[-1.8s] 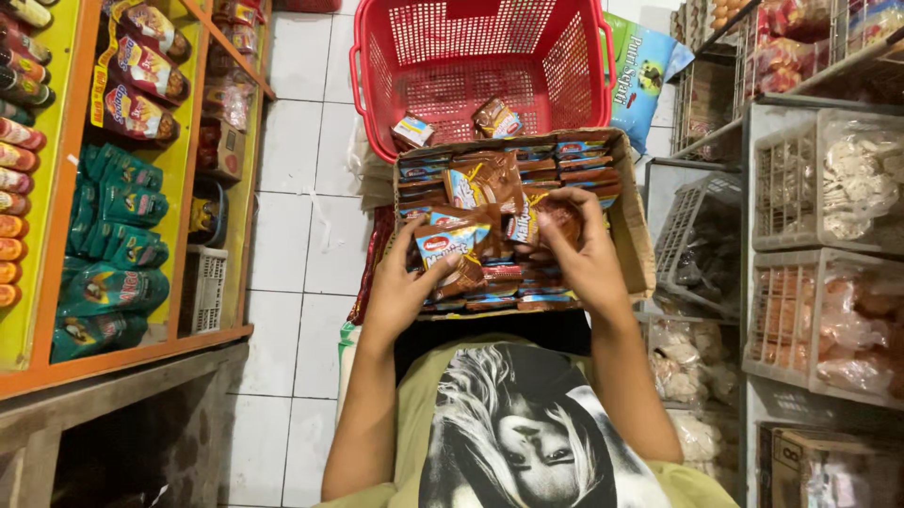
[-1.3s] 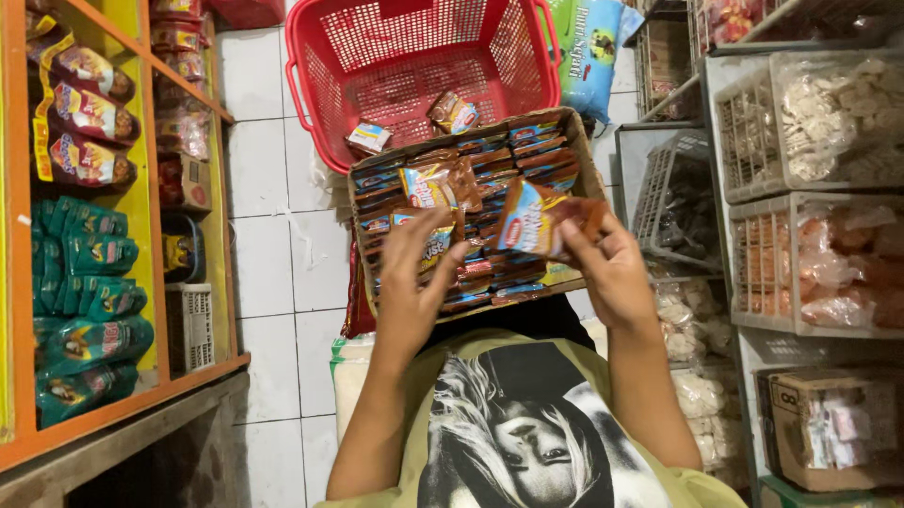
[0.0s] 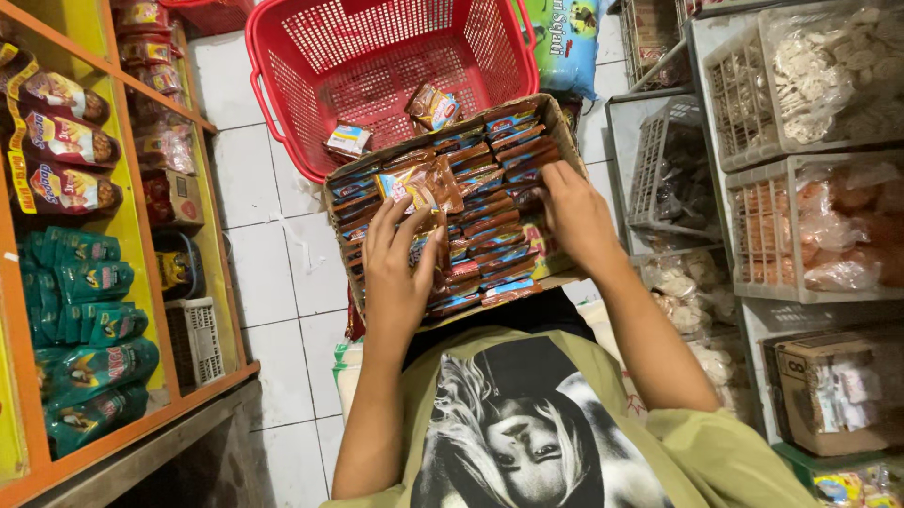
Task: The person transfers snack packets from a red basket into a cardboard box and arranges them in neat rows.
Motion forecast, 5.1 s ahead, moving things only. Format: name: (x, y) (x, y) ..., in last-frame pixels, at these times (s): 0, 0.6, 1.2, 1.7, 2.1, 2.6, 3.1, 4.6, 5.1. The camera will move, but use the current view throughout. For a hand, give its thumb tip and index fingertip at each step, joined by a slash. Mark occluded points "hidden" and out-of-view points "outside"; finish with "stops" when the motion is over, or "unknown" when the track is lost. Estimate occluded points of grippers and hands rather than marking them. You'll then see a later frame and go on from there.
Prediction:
brown Malkist snack packet: (420, 185) (420, 185) (426, 197) (483, 188) (520, 202) (559, 197) (534, 202) hidden hidden
brown Malkist snack packet: (427, 243) (427, 243) (397, 279) (401, 249) (401, 249) (401, 249) (401, 249) (421, 240) (449, 251)
left hand: (435, 234)/(423, 210) (419, 249)/(396, 215) (416, 267)/(360, 222) (464, 217)/(445, 169) (525, 208)/(521, 184) (553, 189)/(554, 179) (450, 207)/(443, 184) (414, 258)/(385, 229) (429, 267)/(414, 248)
right hand: (538, 189)/(545, 178) (496, 195)/(512, 161) (436, 206)/(430, 173) (514, 204)/(505, 185) (542, 221)/(539, 185) (574, 208)/(569, 177) (542, 206)/(543, 190) (578, 232)/(569, 202) (532, 215)/(548, 171)

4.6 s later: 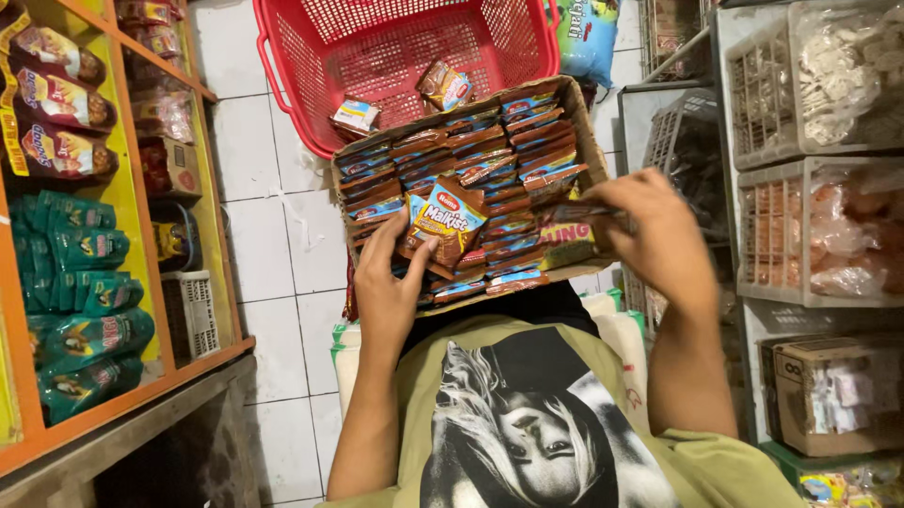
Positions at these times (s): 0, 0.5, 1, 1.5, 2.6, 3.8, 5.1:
brown Malkist snack packet: (444, 222) (472, 235) (483, 229) (599, 210) hidden hidden hidden
brown Malkist snack packet: (423, 212) (423, 212) (423, 212) (451, 218) (476, 217) (586, 209) hidden
left hand: (431, 242)/(402, 210) (446, 252)/(431, 231) (450, 244)/(439, 222) (453, 235)/(440, 212) (458, 233)/(424, 185) (557, 211)/(570, 179) (342, 70)/(344, 61)
right hand: (601, 224)/(594, 192) (552, 204)/(572, 160) (562, 197)/(571, 178) (603, 226)/(600, 199) (549, 218)/(564, 182) (601, 226)/(601, 199) (475, 58)/(471, 32)

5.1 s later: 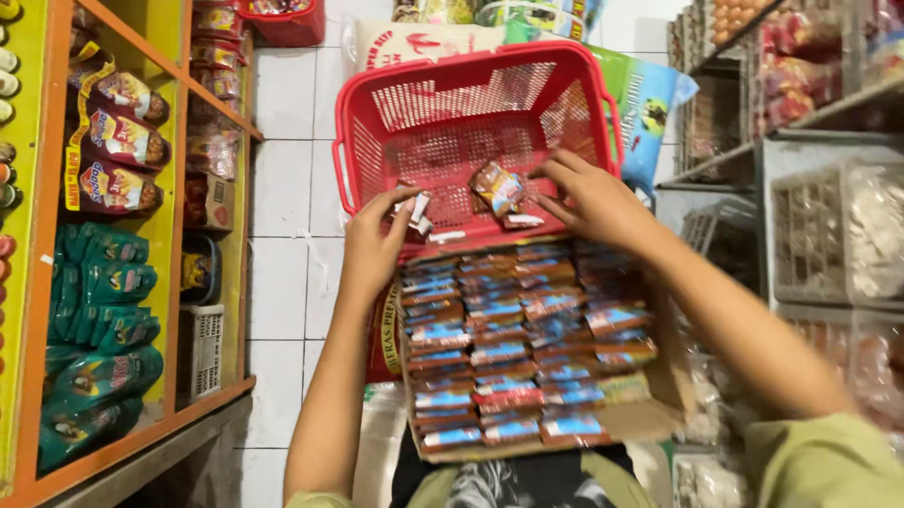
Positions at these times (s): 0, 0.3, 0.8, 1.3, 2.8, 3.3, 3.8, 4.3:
white-backed snack packet: (417, 210) (411, 194) (406, 195) (427, 203) (454, 184) (443, 135) (429, 267) (453, 302)
white-backed Roma Malkist packet: (446, 237) (446, 237) (446, 237) (446, 237) (439, 209) (426, 158) (400, 331) (444, 367)
brown Malkist snack packet: (497, 188) (484, 180) (488, 203) (484, 201) (462, 208) (471, 161) (541, 232) (519, 305)
brown Malkist snack packet: hidden hidden hidden hidden hidden hidden (560, 309) (521, 375)
left hand: (411, 205)/(413, 192) (418, 172)/(415, 165) (418, 232)/(407, 182) (437, 245)/(429, 205) (436, 202)/(441, 186) (422, 154)/(428, 145) (396, 302)/(396, 280) (445, 344)/(413, 298)
right hand: (539, 205)/(538, 180) (495, 185)/(473, 162) (497, 209)/(479, 180) (500, 226)/(467, 198) (478, 226)/(450, 217) (486, 174)/(461, 157) (578, 263)/(579, 228) (558, 326)/(573, 276)

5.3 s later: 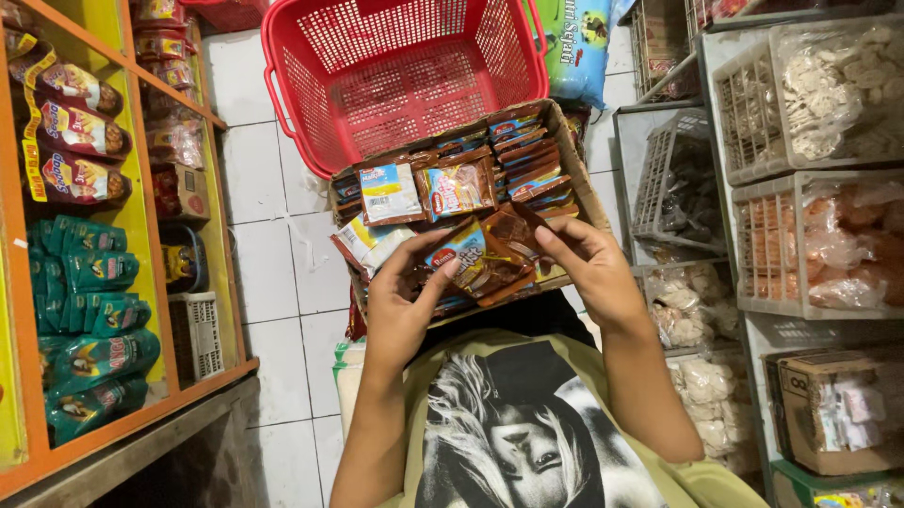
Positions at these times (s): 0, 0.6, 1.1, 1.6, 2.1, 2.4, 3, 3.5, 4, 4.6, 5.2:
brown Malkist snack packet: (520, 234) (524, 246) (599, 213) (551, 230) hidden hidden hidden hidden hidden hidden hidden
brown Malkist snack packet: (473, 262) (473, 265) (442, 249) (458, 253) (492, 254) (560, 239) (547, 234) hidden hidden hidden hidden
brown Malkist snack packet: hidden hidden (506, 239) (506, 239) (506, 239) (506, 239) (486, 246) (532, 257) (564, 241) (558, 247) hidden
left hand: (454, 266)/(445, 234) (455, 265)/(451, 241) (424, 252)/(414, 229) (446, 261)/(438, 238) (480, 264)/(476, 239) (517, 258)/(513, 223) (481, 291)/(454, 232) (504, 296)/(508, 225) (525, 257)/(529, 233) (451, 229)/(446, 191) (435, 221)/(451, 187)
right hand: (543, 234)/(530, 237) (533, 259)/(527, 229) (593, 232)/(604, 199) (558, 246)/(564, 207) (548, 240)/(557, 199) (555, 264)/(562, 205) (559, 255)/(556, 223) (543, 252)/(537, 215) (577, 259)/(590, 198) (568, 260)/(564, 241) (562, 260)/(570, 244)

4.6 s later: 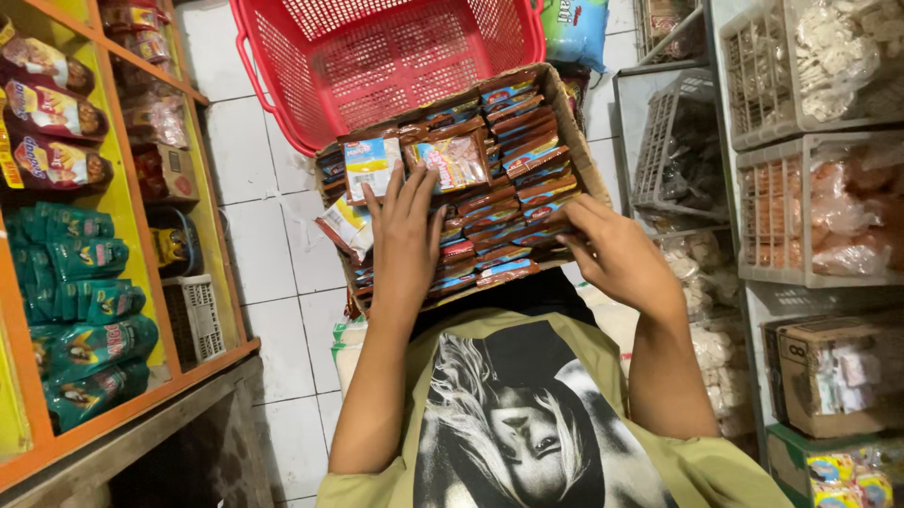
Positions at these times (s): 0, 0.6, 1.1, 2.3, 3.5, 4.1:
brown Malkist snack packet: (452, 162) (458, 155) (564, 212) (638, 173) (557, 217) hidden
left hand: (441, 209)/(433, 168) (423, 201)/(438, 164) (498, 237)/(534, 208) (550, 245)/(545, 209) (552, 254)/(542, 225) (399, 210)/(365, 170)
right hand: (564, 238)/(559, 218) (558, 237)/(566, 221) (645, 180)/(587, 176) (635, 192)/(663, 165) (567, 231)/(565, 224) (532, 200)/(524, 187)

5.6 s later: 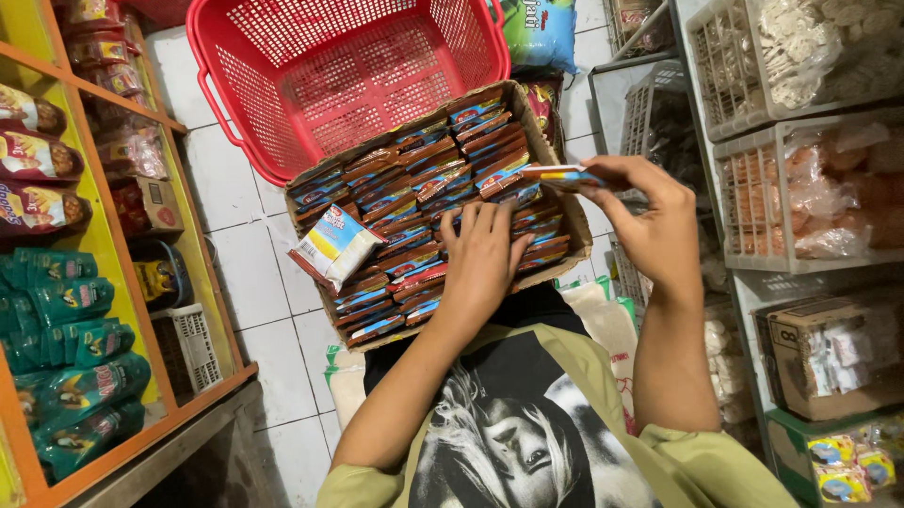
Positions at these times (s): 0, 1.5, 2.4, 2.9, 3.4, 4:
white-backed snack packet: (565, 175) (519, 200) hidden hidden hidden hidden
white-backed Roma Malkist packet: (336, 247) (336, 247) (432, 279) (591, 160) (607, 158) (584, 151)
left hand: (530, 238)/(512, 206) (479, 248)/(464, 217) (404, 265)/(398, 234) (456, 236)/(456, 210) (528, 213)/(522, 166) (540, 178)/(521, 129)
right hand: (593, 190)/(595, 162) (524, 206)/(513, 196) (476, 279)/(440, 252) (601, 177)/(603, 155) (621, 176)/(640, 152) (594, 161)/(616, 133)

